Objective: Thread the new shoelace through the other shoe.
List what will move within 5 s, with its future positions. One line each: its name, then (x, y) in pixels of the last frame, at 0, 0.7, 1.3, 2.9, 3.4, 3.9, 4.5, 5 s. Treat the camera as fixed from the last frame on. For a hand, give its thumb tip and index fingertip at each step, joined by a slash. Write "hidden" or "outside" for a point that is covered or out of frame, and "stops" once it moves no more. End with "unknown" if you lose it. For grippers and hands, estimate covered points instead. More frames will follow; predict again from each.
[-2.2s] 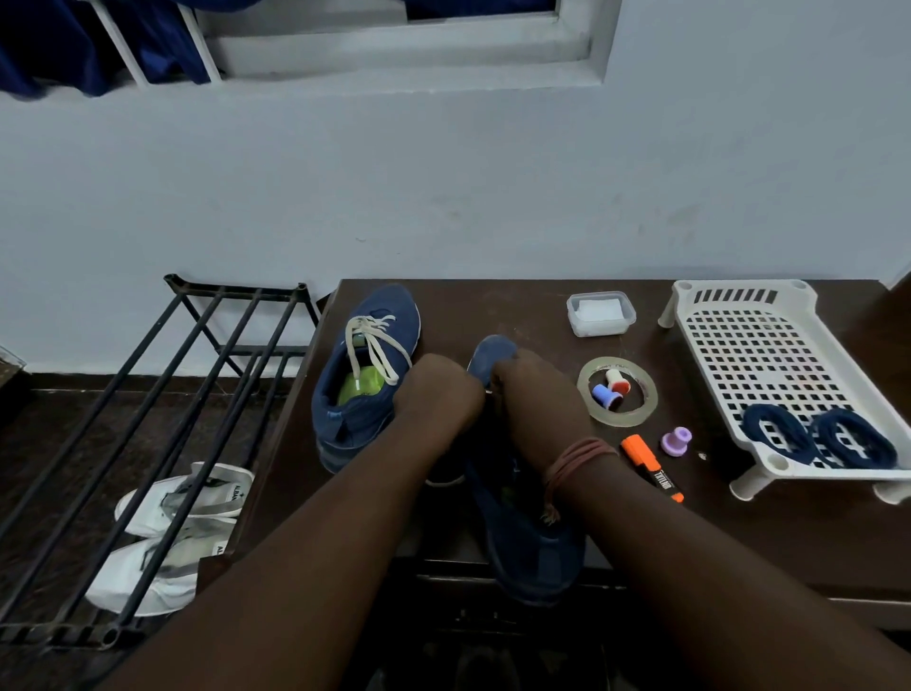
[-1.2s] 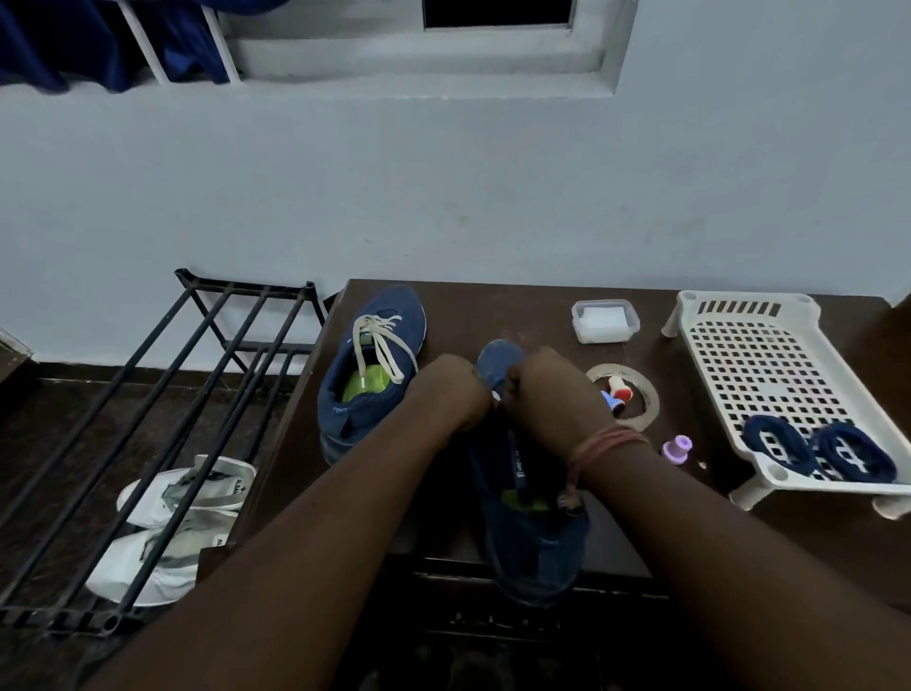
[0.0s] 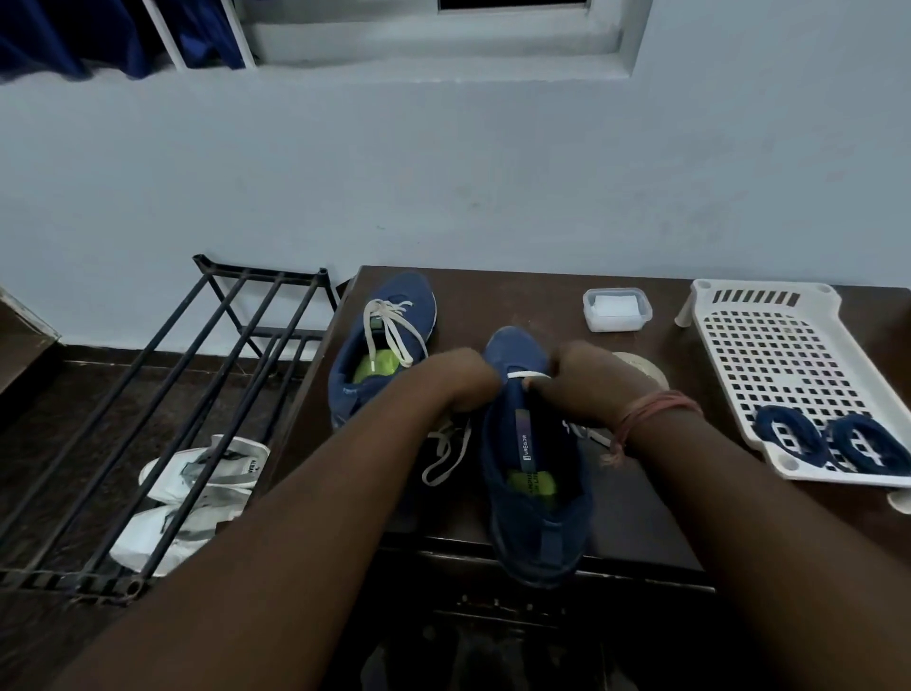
white shoelace: (524, 375) (473, 349) (509, 373) (437, 370) (440, 370) (440, 365) (442, 366) (439, 359)
left hand: (483, 373)/(475, 386) (358, 162)/(375, 147) (537, 321)/(553, 270) (528, 378)/(519, 394) (531, 379)/(519, 394) (525, 377)/(525, 385) (529, 378)/(523, 392) (532, 373)/(538, 378)
right hand: (533, 380)/(552, 388) (565, 232)/(575, 274) (518, 264)/(517, 310) (558, 370)/(555, 376) (561, 387)/(567, 392) (568, 390)/(561, 385) (557, 376)/(551, 378) (553, 380)/(555, 388)

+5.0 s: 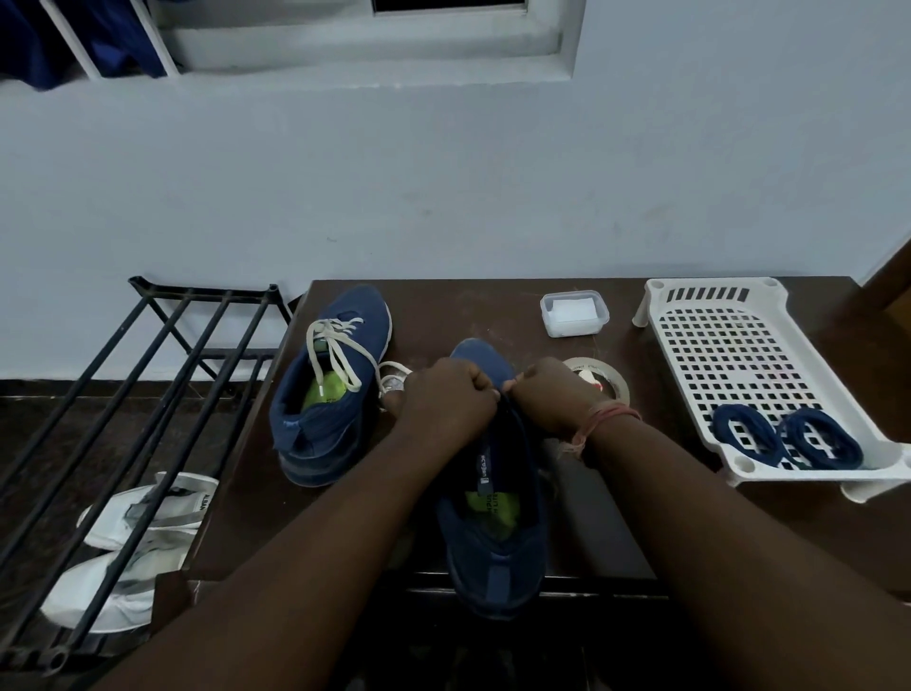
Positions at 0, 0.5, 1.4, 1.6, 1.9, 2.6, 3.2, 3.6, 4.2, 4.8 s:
white shoelace: (390, 379) (485, 395) (508, 378) (514, 383) (515, 382) (416, 300) (400, 172) (332, 171) (432, 46) (439, 30)
blue sneaker: (497, 482) (489, 479) (489, 478) (490, 477) (489, 478) outside stops
left hand: (487, 388)/(494, 393) (480, 411)/(450, 418) (449, 408)/(442, 412) (457, 410)/(442, 419) (470, 391)/(443, 408) outside/(424, 17) unknown
right hand: (511, 392)/(514, 400) (531, 374)/(530, 382) (550, 317)/(557, 331) (564, 332)/(577, 342) (549, 301)/(562, 332) (618, 29)/(555, 78) outside outside unknown

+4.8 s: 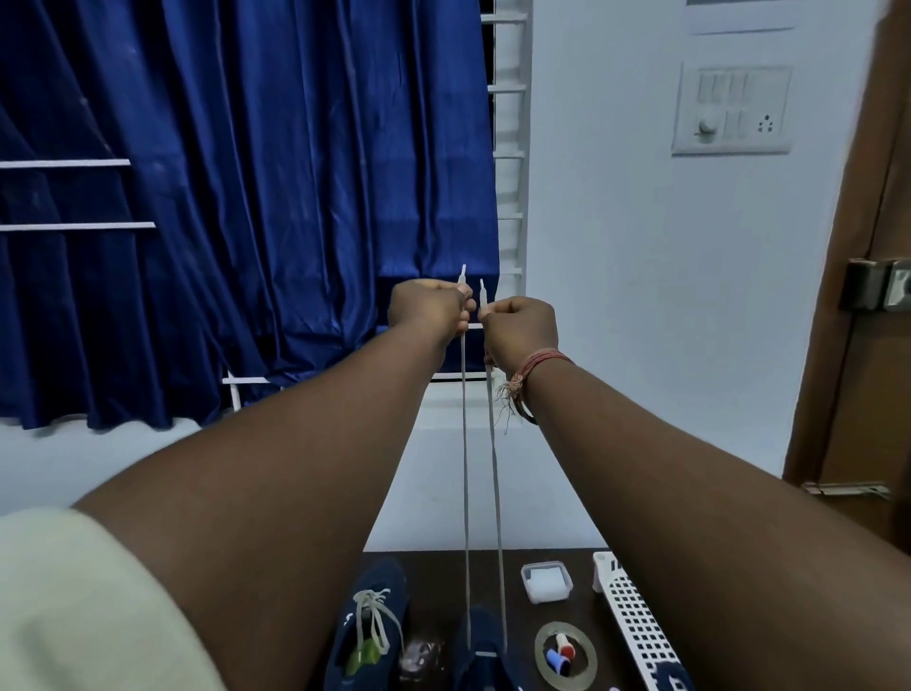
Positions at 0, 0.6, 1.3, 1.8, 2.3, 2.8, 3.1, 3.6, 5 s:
white shoelace: (465, 492) (467, 496) (460, 573) (475, 651) (486, 616) (484, 615) (486, 615) (479, 647) (445, 669)
blue sneaker: (484, 660) (484, 660) (484, 660) (484, 660) outside outside outside outside outside
left hand: (461, 294)/(468, 298) (465, 297)/(470, 302) (457, 411)/(459, 423) (438, 645)/(440, 668) (473, 656)/(465, 679) (439, 680)/(460, 672) (440, 678)/(461, 669) (445, 643)/(451, 644) (429, 624)/(418, 660)
right hand: (485, 311)/(479, 315) (495, 310)/(486, 310) (504, 418)/(491, 410) (499, 619)/(502, 643) (486, 668)/(485, 688) (477, 667)/(478, 684) (473, 660)/(471, 678) (471, 665)/(473, 658) (498, 684)/(518, 652)

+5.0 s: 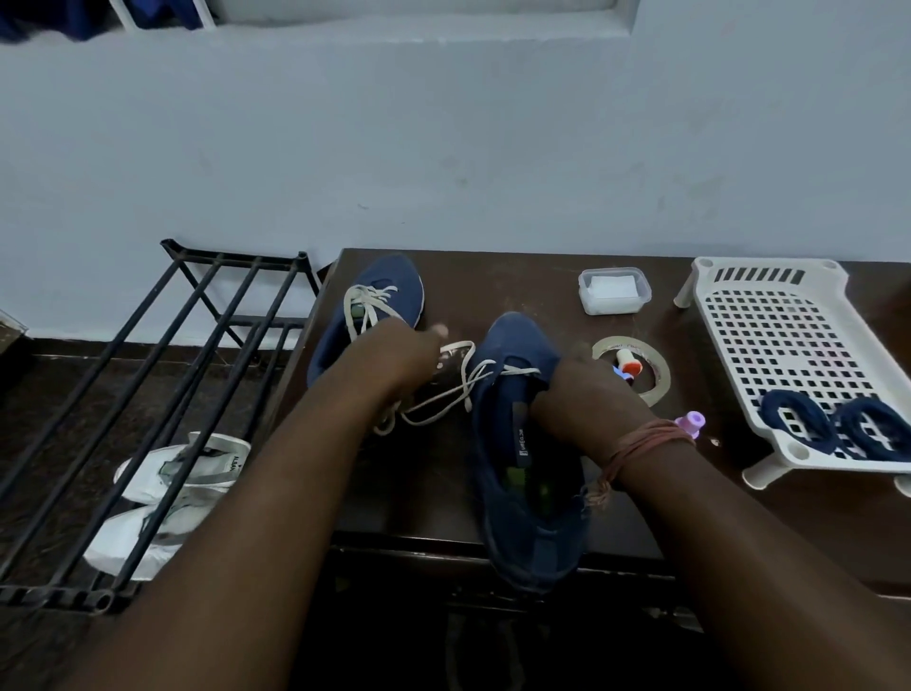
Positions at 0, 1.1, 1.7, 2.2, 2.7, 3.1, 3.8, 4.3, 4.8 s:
white shoelace: (470, 379) (465, 376) (514, 361) (539, 370) (535, 369) (529, 362) (526, 360) (510, 360) (513, 362)
left hand: (448, 328)/(433, 367) (459, 303)/(485, 327) (510, 329)/(516, 316) (521, 368)/(529, 374) (524, 370)/(535, 376) (513, 368)/(522, 348) (478, 349)/(487, 357) (505, 377)/(482, 391) (478, 370)/(476, 385)
right hand: (541, 399)/(572, 367) (543, 380)/(553, 382) (545, 381)/(560, 388) (550, 384)/(559, 393) (553, 368)/(549, 368) (547, 371)/(547, 376) (691, 238)/(684, 232) (556, 315)/(551, 327) (596, 368)/(599, 379)

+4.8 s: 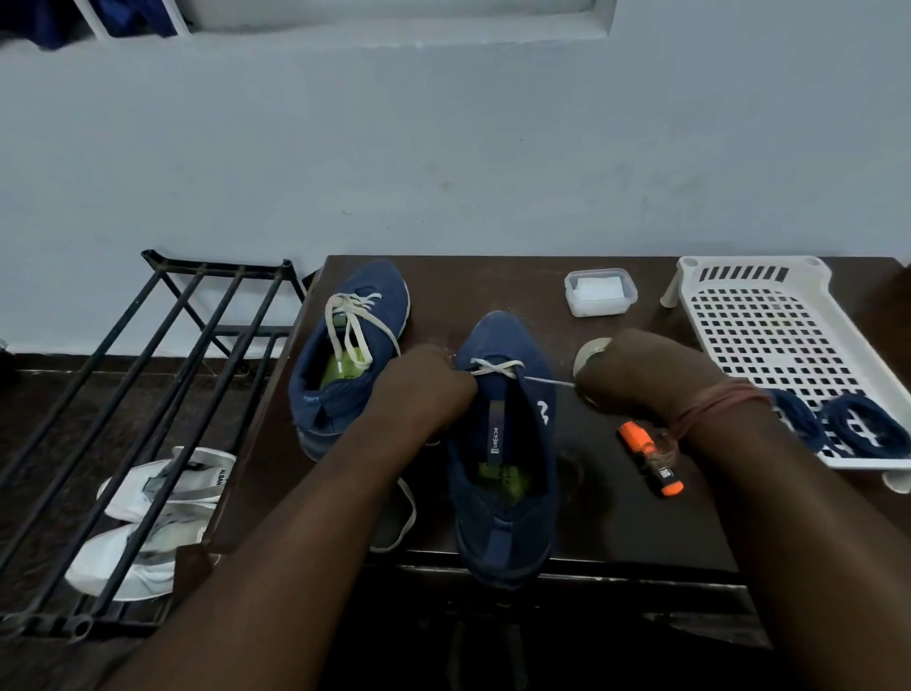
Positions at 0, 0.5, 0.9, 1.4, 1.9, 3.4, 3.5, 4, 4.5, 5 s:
white shoelace: (498, 368) (500, 367) (505, 367) (507, 364) (506, 362) (474, 358) (471, 357) (490, 363) stops
left hand: (463, 376)/(462, 392) (476, 331)/(473, 368) (446, 353)/(429, 378) (420, 220)/(417, 214) (492, 332)/(476, 369) (475, 359)/(479, 377) (484, 356)/(480, 374) (451, 333)/(442, 367) (448, 316)/(437, 355) (430, 284)/(429, 328)
right hand: (582, 371)/(585, 382) (541, 385)/(551, 402) (572, 374)/(572, 389) (549, 331)/(575, 362) (531, 346)/(523, 363) (492, 356)/(490, 371) (490, 359)/(488, 370) (532, 391)/(553, 366) stops

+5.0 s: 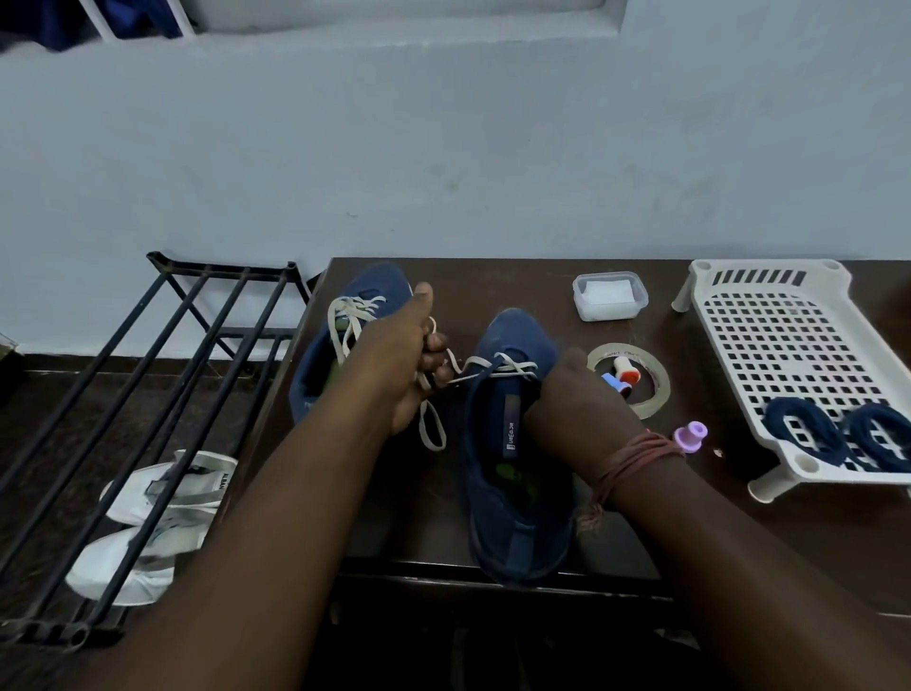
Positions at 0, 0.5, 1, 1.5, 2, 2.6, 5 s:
white shoelace: (501, 366) (506, 367) (471, 329) (500, 352) (511, 363) (527, 371) (517, 370)
left hand: (435, 288)/(433, 333) (484, 329)/(463, 375) (452, 263)/(466, 235) (418, 307)/(420, 295) (500, 338)/(513, 328) (510, 362)/(516, 369) (471, 365)/(460, 397)
right hand: (543, 393)/(562, 373) (528, 392)/(551, 371) (483, 323)/(469, 342) (570, 363)/(569, 378) (534, 355)/(536, 358) (522, 383)/(547, 398) (560, 394)/(578, 391)

